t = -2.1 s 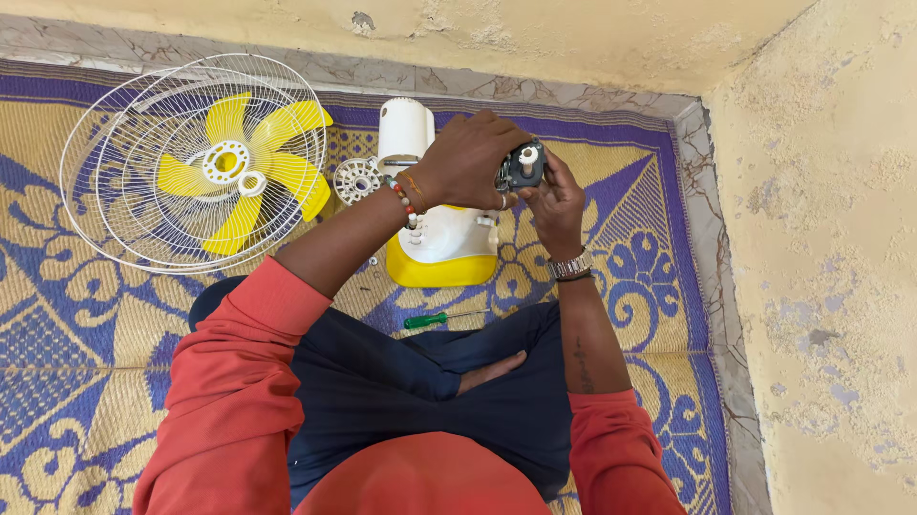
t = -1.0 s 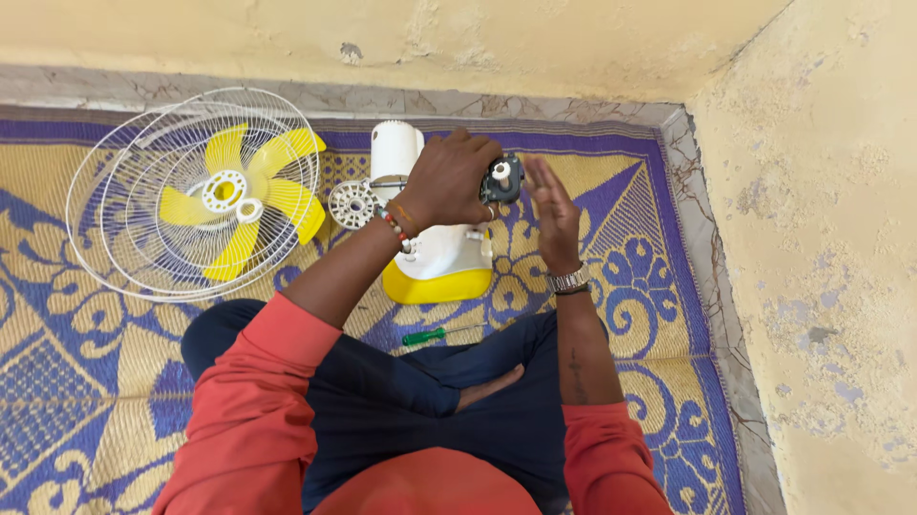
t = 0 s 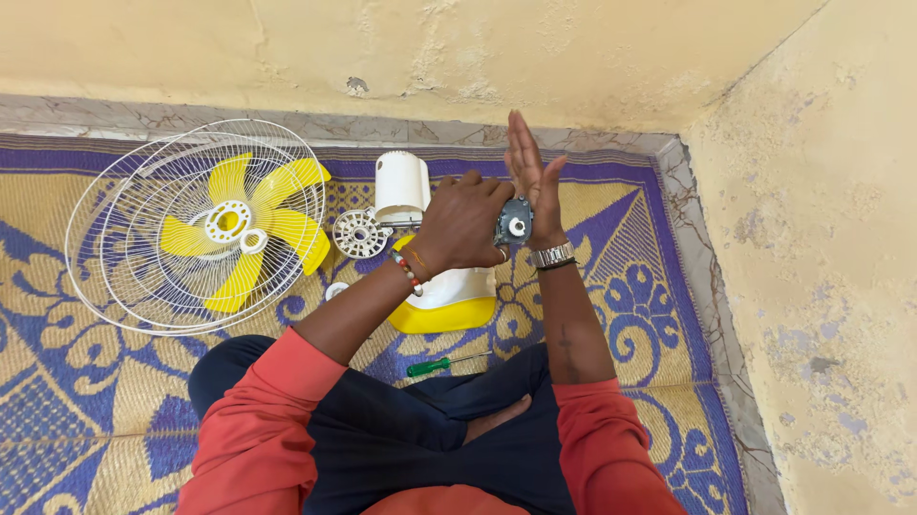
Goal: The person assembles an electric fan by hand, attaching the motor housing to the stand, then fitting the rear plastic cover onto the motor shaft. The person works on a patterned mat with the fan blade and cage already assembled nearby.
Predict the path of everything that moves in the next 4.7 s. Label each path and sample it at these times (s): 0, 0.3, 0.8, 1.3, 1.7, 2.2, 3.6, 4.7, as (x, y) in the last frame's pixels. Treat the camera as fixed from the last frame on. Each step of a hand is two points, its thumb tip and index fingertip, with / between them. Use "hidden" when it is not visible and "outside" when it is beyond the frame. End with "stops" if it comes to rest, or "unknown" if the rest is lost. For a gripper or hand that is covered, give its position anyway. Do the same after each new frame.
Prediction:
grey metal fan motor: (497, 222) (488, 221) (485, 221) (490, 216) (491, 214) (492, 217) (470, 219) (448, 213)
left hand: (495, 250)/(502, 203) (492, 251)/(495, 198) (489, 247)/(492, 199) (496, 240)/(498, 190) (505, 242)/(496, 192) (494, 243)/(497, 194) (395, 269)/(377, 215) (375, 282)/(371, 259)
right hand: (565, 161)/(518, 116) (543, 151)/(489, 132) (543, 152)/(476, 152) (554, 151)/(478, 149) (551, 159)/(477, 160) (541, 219)/(516, 191) (537, 234)/(520, 205) (530, 240)/(519, 209)

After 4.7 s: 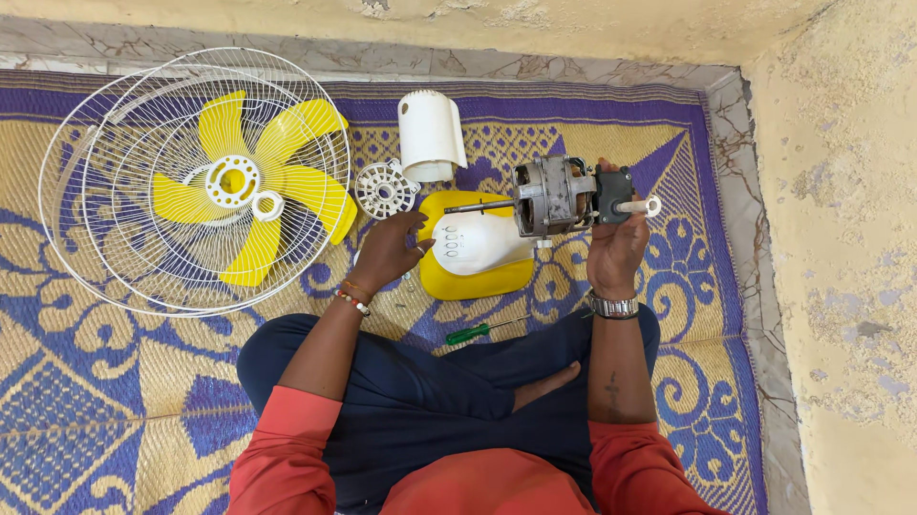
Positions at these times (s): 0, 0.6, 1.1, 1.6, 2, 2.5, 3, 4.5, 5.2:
white plastic motor cover: (430, 134) (430, 134) (430, 134) (430, 134) (430, 134) (430, 134) (430, 134) (431, 141) (433, 215)
left hand: (431, 246)/(424, 220) (429, 246)/(423, 219) (375, 204)/(378, 195) (359, 199)/(349, 218) (401, 240)/(404, 233) (360, 189)/(361, 202) (392, 233)/(387, 231) (405, 176)/(406, 172) (397, 249)/(409, 245)
right hand: (641, 219)/(618, 173) (642, 217)/(619, 173) (655, 223)/(634, 191) (541, 284)/(532, 285) (459, 315)/(466, 298) (447, 320)/(449, 309) (449, 316)/(448, 310) (496, 298)/(493, 293) (514, 306)/(508, 297)

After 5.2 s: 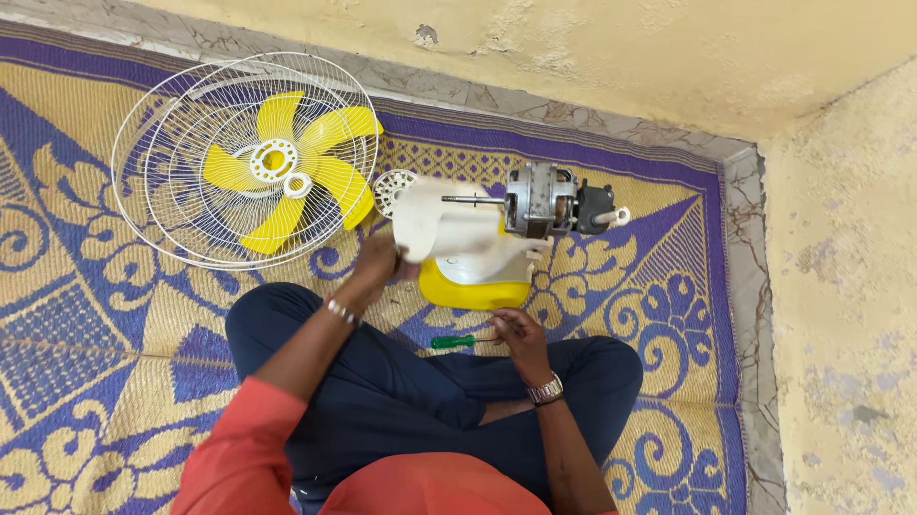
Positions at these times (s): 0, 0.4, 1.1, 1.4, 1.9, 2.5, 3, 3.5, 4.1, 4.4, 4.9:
white plastic motor cover: (441, 222) (492, 319) (517, 339) (511, 338) (503, 345) (528, 352) (562, 337) (597, 322) (664, 307) (659, 293) (683, 286)
left hand: (402, 244)/(414, 245) (439, 327)/(448, 327) (445, 314)/(466, 311) (447, 319)/(468, 317) (453, 313)/(474, 310) (477, 383)/(491, 282) (502, 371)/(507, 276) (468, 313)/(473, 277) (388, 211)/(381, 204) (395, 202)/(388, 206) (394, 211)/(375, 219)
right hand: (499, 322)/(496, 313) (555, 335)/(515, 326) (556, 393)/(579, 317) (528, 396)/(573, 317) (522, 407)/(560, 321) (581, 387)/(581, 312) (613, 369)/(598, 320) (643, 371)/(635, 323) (697, 366)/(694, 318) (693, 354)/(692, 308) (688, 336)/(668, 291)

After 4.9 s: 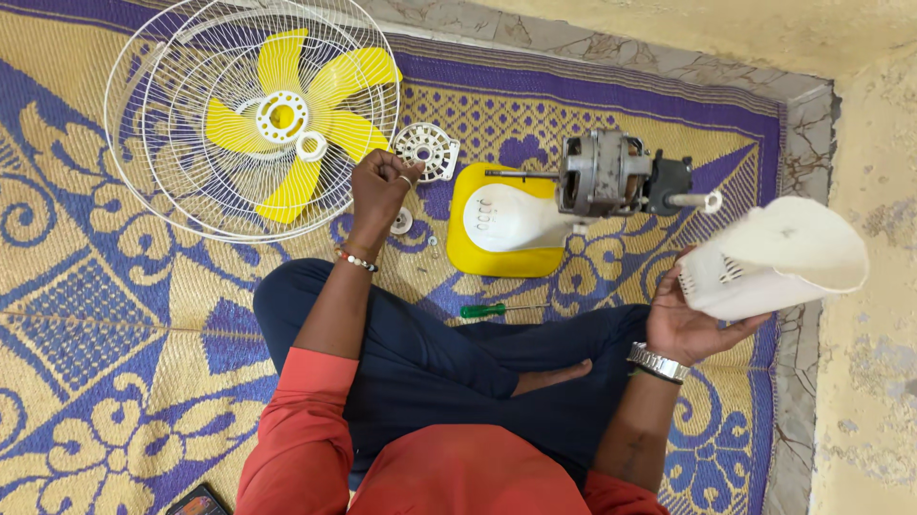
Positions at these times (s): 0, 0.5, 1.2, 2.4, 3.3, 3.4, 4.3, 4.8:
white plastic motor cover: (774, 260) (725, 236) (736, 239) (727, 248) (720, 246) (721, 249) (787, 216) (783, 206)
left hand: (421, 167)/(400, 179) (468, 199)/(440, 207) (432, 180)/(420, 182) (456, 229)/(458, 223) (461, 226)/(458, 226) stops
right hand: (767, 315)/(743, 258) (716, 279)/(692, 234) (725, 284)/(697, 229) (721, 294)/(686, 231) (735, 303)/(713, 243) (747, 307)/(729, 246) (816, 277)/(886, 212) (805, 264)/(910, 186)

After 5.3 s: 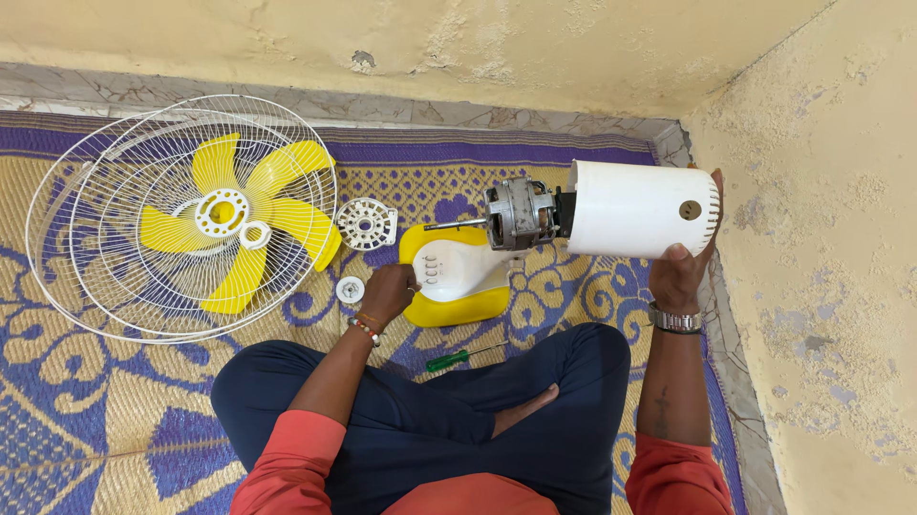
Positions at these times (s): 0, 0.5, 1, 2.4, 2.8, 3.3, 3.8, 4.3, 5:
white plastic motor cover: (642, 210) (635, 207) (593, 199) (569, 207) (569, 211) (569, 211) (564, 210) stops
grey metal fan motor: (526, 213) (526, 213) (526, 213) (495, 225) (494, 228) (493, 230) (489, 230) (489, 229) hidden
left hand: (416, 287)/(412, 286) (417, 287)/(412, 285) (418, 285)/(412, 283) (516, 279)/(503, 173) (513, 282)/(504, 159) (499, 264)/(509, 156) (492, 254)/(503, 151) (496, 260)/(508, 154) (499, 260)/(516, 156)
right hand: (671, 246)/(714, 175) (667, 238)/(703, 166) (629, 222)/(659, 152) (614, 225)/(633, 150) (612, 231)/(632, 156) (617, 234)/(630, 160) (611, 233)/(628, 162) (605, 233)/(626, 166) (602, 237)/(619, 169)

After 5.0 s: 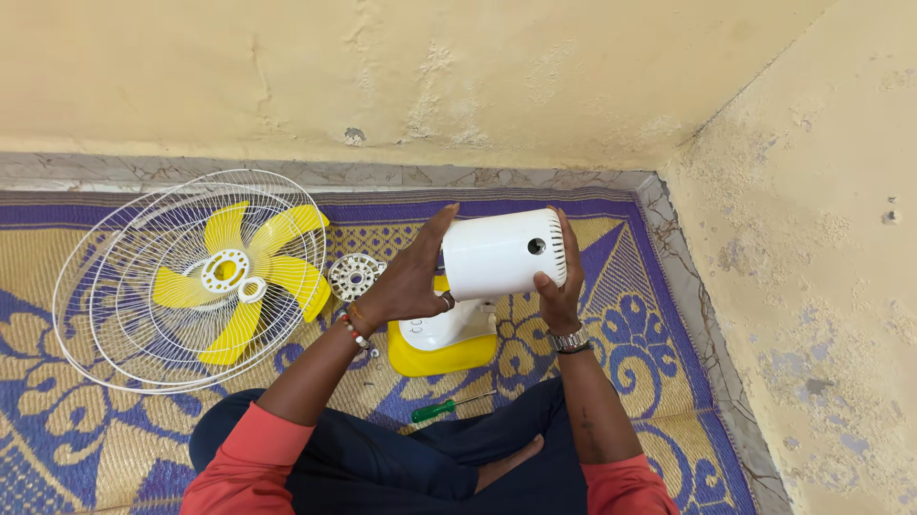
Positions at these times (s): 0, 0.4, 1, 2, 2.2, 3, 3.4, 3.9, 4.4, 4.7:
white plastic motor cover: (503, 253) (514, 248) stops
left hand: (451, 300)/(454, 205) (488, 297)/(520, 234) (522, 297)/(550, 241) (510, 301)/(539, 238) (511, 297)/(542, 237) (521, 292)/(542, 234) stops

